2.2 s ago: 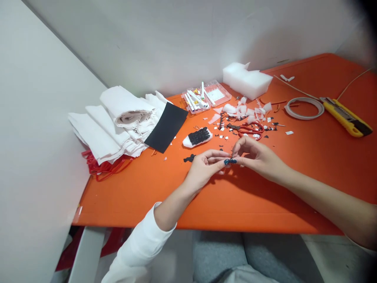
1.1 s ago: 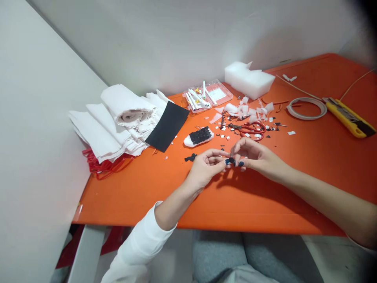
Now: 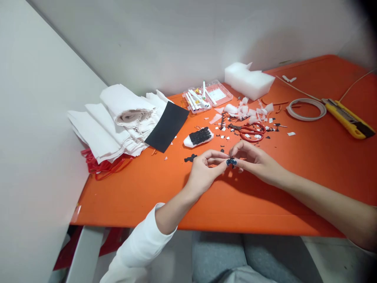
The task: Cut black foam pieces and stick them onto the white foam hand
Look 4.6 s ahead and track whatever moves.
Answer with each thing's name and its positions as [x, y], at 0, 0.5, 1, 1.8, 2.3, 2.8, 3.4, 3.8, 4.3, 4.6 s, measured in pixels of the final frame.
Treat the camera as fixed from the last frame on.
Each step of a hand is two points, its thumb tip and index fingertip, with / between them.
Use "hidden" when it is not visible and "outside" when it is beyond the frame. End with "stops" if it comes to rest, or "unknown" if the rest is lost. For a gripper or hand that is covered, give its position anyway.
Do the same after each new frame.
small black foam piece: [232, 161] [234, 163] [235, 164] [234, 165] [231, 160] [232, 159] [235, 169] [238, 161] [234, 151] [235, 148]
left hand: [232, 162]/[227, 159] [235, 165]/[229, 161] [235, 165]/[229, 160] [234, 167]/[228, 158] [230, 161]/[224, 156] [230, 162]/[226, 154] [236, 172]/[232, 158] [231, 163]/[233, 160] [200, 143]/[193, 128] [204, 142]/[200, 129]
right hand: [233, 161]/[235, 158] [235, 163]/[236, 158] [235, 163]/[235, 159] [237, 163]/[234, 159] [235, 161]/[235, 160] [236, 160]/[235, 160] [238, 165]/[234, 169] [240, 159]/[240, 162] [237, 150]/[238, 152] [237, 148]/[240, 151]

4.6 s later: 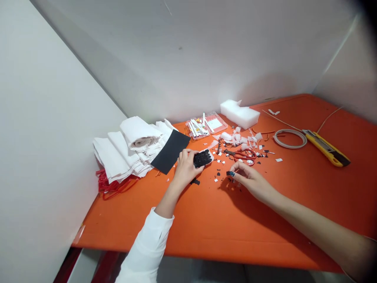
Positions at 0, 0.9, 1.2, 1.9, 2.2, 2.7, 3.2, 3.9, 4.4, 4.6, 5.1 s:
white foam hand covered with black pieces: [201, 159] [218, 172] [219, 171] [220, 172] [221, 172] [221, 172] [222, 173] [222, 174] [221, 174] [222, 173] [218, 171]
small black foam piece: [228, 173] [232, 168] [233, 168] [232, 169] [233, 168] [234, 167] [234, 168] [234, 171] [233, 170] hidden hidden
left hand: [203, 166]/[200, 154] [219, 179]/[223, 163] [218, 179]/[223, 163] [219, 179]/[223, 163] [221, 180]/[223, 163] [222, 180]/[222, 163] [222, 180]/[224, 164] [222, 181]/[225, 164] [222, 181]/[225, 164] [222, 181]/[224, 163] [220, 180]/[217, 157]
right hand: [229, 172]/[233, 175] [237, 168]/[237, 170] [236, 169]/[237, 171] [235, 169]/[236, 171] [235, 169]/[238, 171] [236, 168]/[238, 170] [236, 169]/[239, 171] [237, 172]/[238, 172] [235, 169]/[240, 171] [238, 161]/[239, 166] [237, 163]/[235, 165]

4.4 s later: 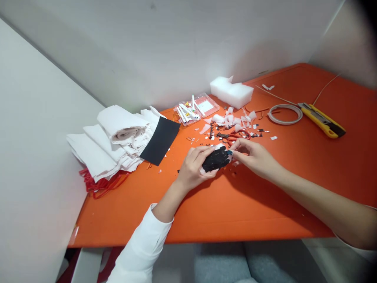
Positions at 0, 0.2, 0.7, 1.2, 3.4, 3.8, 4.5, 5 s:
white foam hand covered with black pieces: [214, 160] [214, 159] [210, 157] [197, 152] stops
left hand: [216, 166]/[217, 149] [216, 167]/[216, 148] [213, 165]/[209, 142] [217, 168]/[221, 153] unknown
right hand: [228, 153]/[233, 154] [231, 144]/[233, 149] [230, 146]/[229, 148] [232, 163]/[234, 169] [236, 147]/[223, 159] [236, 147]/[225, 161] [233, 149]/[225, 164] [231, 152]/[225, 166]

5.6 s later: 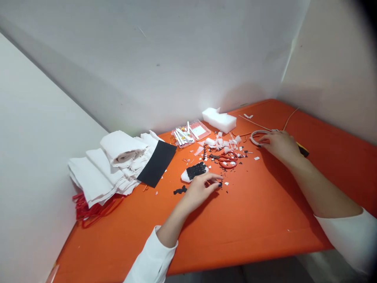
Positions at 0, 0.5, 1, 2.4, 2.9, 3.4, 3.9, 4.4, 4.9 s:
roll of white tape: [262, 138] [215, 164] [214, 174] stops
small black foam piece: [220, 183] [208, 175] [208, 175] hidden [211, 182] [210, 188] stops
left hand: [219, 183]/[224, 181] [209, 178]/[211, 177] [211, 177]/[213, 177] [213, 180]/[214, 179] [214, 181]/[215, 178] [213, 187]/[214, 188] [213, 181]/[214, 178] [214, 181]/[214, 179] [216, 183]/[217, 180]
right hand: [262, 143]/[261, 143] [224, 172]/[222, 174] [220, 176]/[217, 176] [218, 181]/[217, 184] [221, 179]/[217, 181] [223, 177]/[219, 178] [220, 179]/[217, 180] stops

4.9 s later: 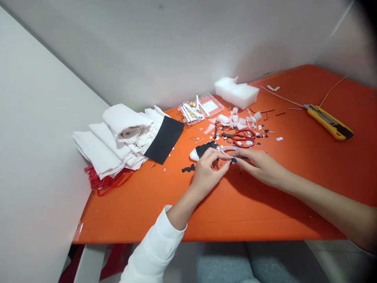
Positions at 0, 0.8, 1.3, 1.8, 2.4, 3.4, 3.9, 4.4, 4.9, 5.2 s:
roll of white tape: [232, 153] [233, 157] [258, 123] [274, 122] [292, 120] stops
small black foam piece: [226, 168] [226, 168] [226, 168] [226, 168] [226, 168] [224, 169] [223, 170] [224, 161] stops
small piece of white tape: hidden hidden [238, 173] [230, 155] [236, 155] [237, 151] [236, 154] [234, 158] [231, 163] [230, 162]
left hand: [229, 163]/[231, 160] [233, 170]/[231, 172] [234, 175]/[236, 176] [211, 149]/[228, 157] [225, 160]/[234, 154] [223, 170]/[223, 167] [222, 171]/[223, 168] [224, 160]/[223, 160] [226, 162]/[228, 157] [227, 162]/[227, 159]
right hand: [235, 160]/[229, 162] [240, 165]/[234, 170] [269, 127]/[260, 128] unknown

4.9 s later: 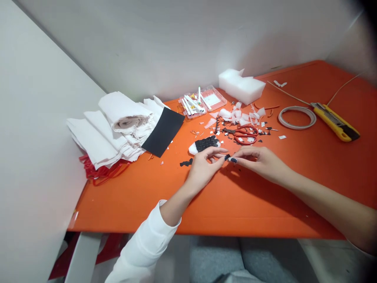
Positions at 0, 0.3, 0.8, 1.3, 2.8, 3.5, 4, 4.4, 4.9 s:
left hand: [226, 158]/[228, 153] [227, 157]/[227, 155] [229, 157]/[228, 155] [229, 158]/[230, 155] [222, 167]/[227, 145] [233, 159]/[228, 149] [230, 158]/[227, 151] [229, 160]/[232, 159] [229, 158]/[228, 162]
right hand: [233, 159]/[230, 163] [233, 159]/[231, 164] [233, 159]/[230, 163] [233, 159]/[235, 166] [233, 161]/[236, 166] [234, 158]/[240, 162] [235, 156]/[235, 157] stops

